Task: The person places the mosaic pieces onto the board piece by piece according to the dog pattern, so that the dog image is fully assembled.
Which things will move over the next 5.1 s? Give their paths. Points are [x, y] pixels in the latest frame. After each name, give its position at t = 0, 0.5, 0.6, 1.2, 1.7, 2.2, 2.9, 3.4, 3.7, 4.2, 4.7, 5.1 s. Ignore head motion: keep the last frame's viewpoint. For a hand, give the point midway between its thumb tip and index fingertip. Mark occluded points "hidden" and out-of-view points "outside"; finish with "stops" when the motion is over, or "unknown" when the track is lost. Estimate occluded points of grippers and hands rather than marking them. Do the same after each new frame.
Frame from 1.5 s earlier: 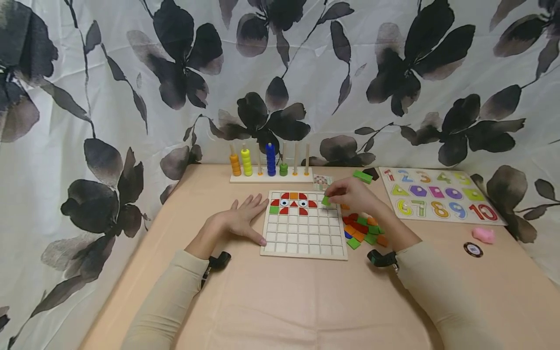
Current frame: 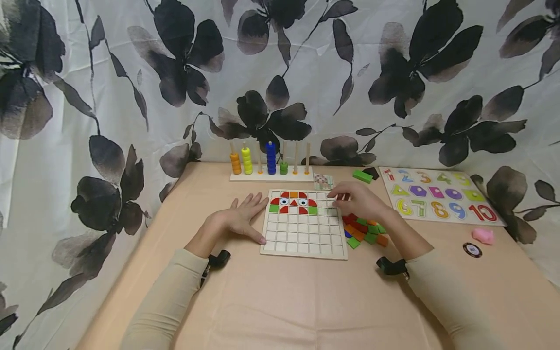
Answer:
red quarter-circle tile: [353, 216] [353, 216] [353, 216] [346, 207] [292, 207] [273, 216] stops
red quarter-circle tile: [347, 220] [347, 220] [347, 220] [347, 220] [347, 220] [347, 220] [347, 220] [347, 220] [346, 218] [344, 203] [318, 203] [287, 207]
right hand: [330, 203] [357, 215] [352, 216] [344, 207] [292, 208] [271, 216] [284, 211] [344, 217] [343, 220] [341, 204] [316, 201] [287, 209]

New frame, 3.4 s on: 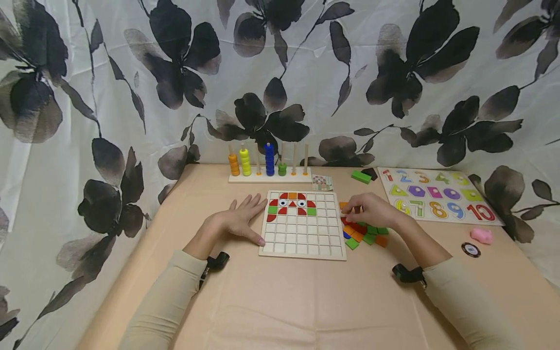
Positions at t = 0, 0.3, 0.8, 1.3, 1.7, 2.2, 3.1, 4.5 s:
red quarter-circle tile: [346, 221] [344, 219] [342, 204] [316, 204] [285, 208] [279, 216] stops
right hand: [342, 218] [341, 221] [339, 205] [314, 202] [285, 210] [278, 219] [279, 222] [343, 203]

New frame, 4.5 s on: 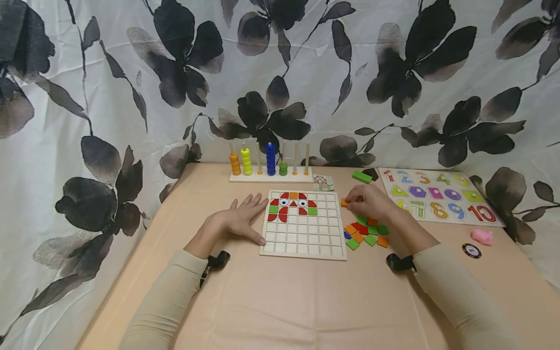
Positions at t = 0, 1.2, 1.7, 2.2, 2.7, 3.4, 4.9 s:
orange square tile: [345, 202] [293, 218] stops
red quarter-circle tile: [356, 226] [356, 226] [356, 226] [355, 225] [357, 217] [303, 215] [303, 218]
right hand: [344, 204] [291, 223] [326, 211] [352, 227] [355, 218] [303, 215] [360, 224]

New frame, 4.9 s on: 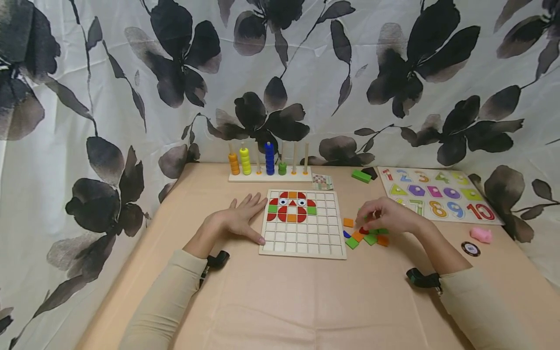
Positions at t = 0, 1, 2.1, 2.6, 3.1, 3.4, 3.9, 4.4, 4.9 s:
red quarter-circle tile: [363, 230] [335, 198] [311, 217] stops
light green square tile: hidden [362, 213] [362, 213] [362, 213] [362, 213] [361, 213] [337, 204] [293, 230] [290, 228]
right hand: [359, 225] [333, 199] [309, 218] [326, 209] [363, 210] [361, 216] [337, 208] [292, 232] [289, 232]

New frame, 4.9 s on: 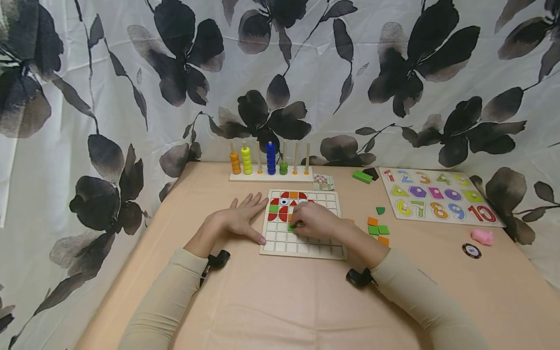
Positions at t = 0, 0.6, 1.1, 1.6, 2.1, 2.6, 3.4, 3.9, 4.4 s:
orange square tile: [373, 222] [373, 222] [373, 222] [370, 218] [324, 210] [301, 226] stops
right hand: [290, 231] [339, 209] [370, 219] [368, 219] [325, 208] [299, 226] [307, 224] [371, 228] [382, 243]

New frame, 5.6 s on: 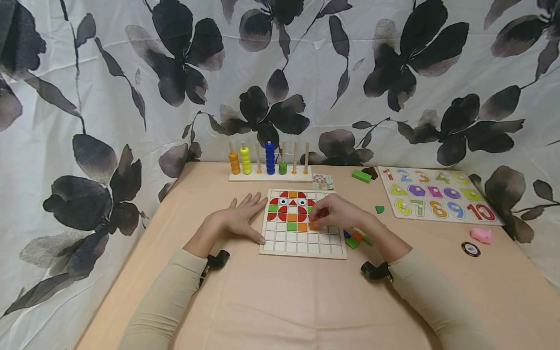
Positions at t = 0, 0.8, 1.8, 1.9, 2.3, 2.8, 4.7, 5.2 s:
dark green quarter-circle tile: [380, 209] [380, 209] [379, 208] [378, 209] [355, 205] [324, 226] stops
small blue tile: [347, 234] [347, 234] [347, 234] [347, 234] [347, 234] [347, 234] [348, 231] [335, 229]
right hand: [311, 224] [310, 230] [378, 210] [376, 211] [355, 204] [323, 225] [346, 234] [333, 232]

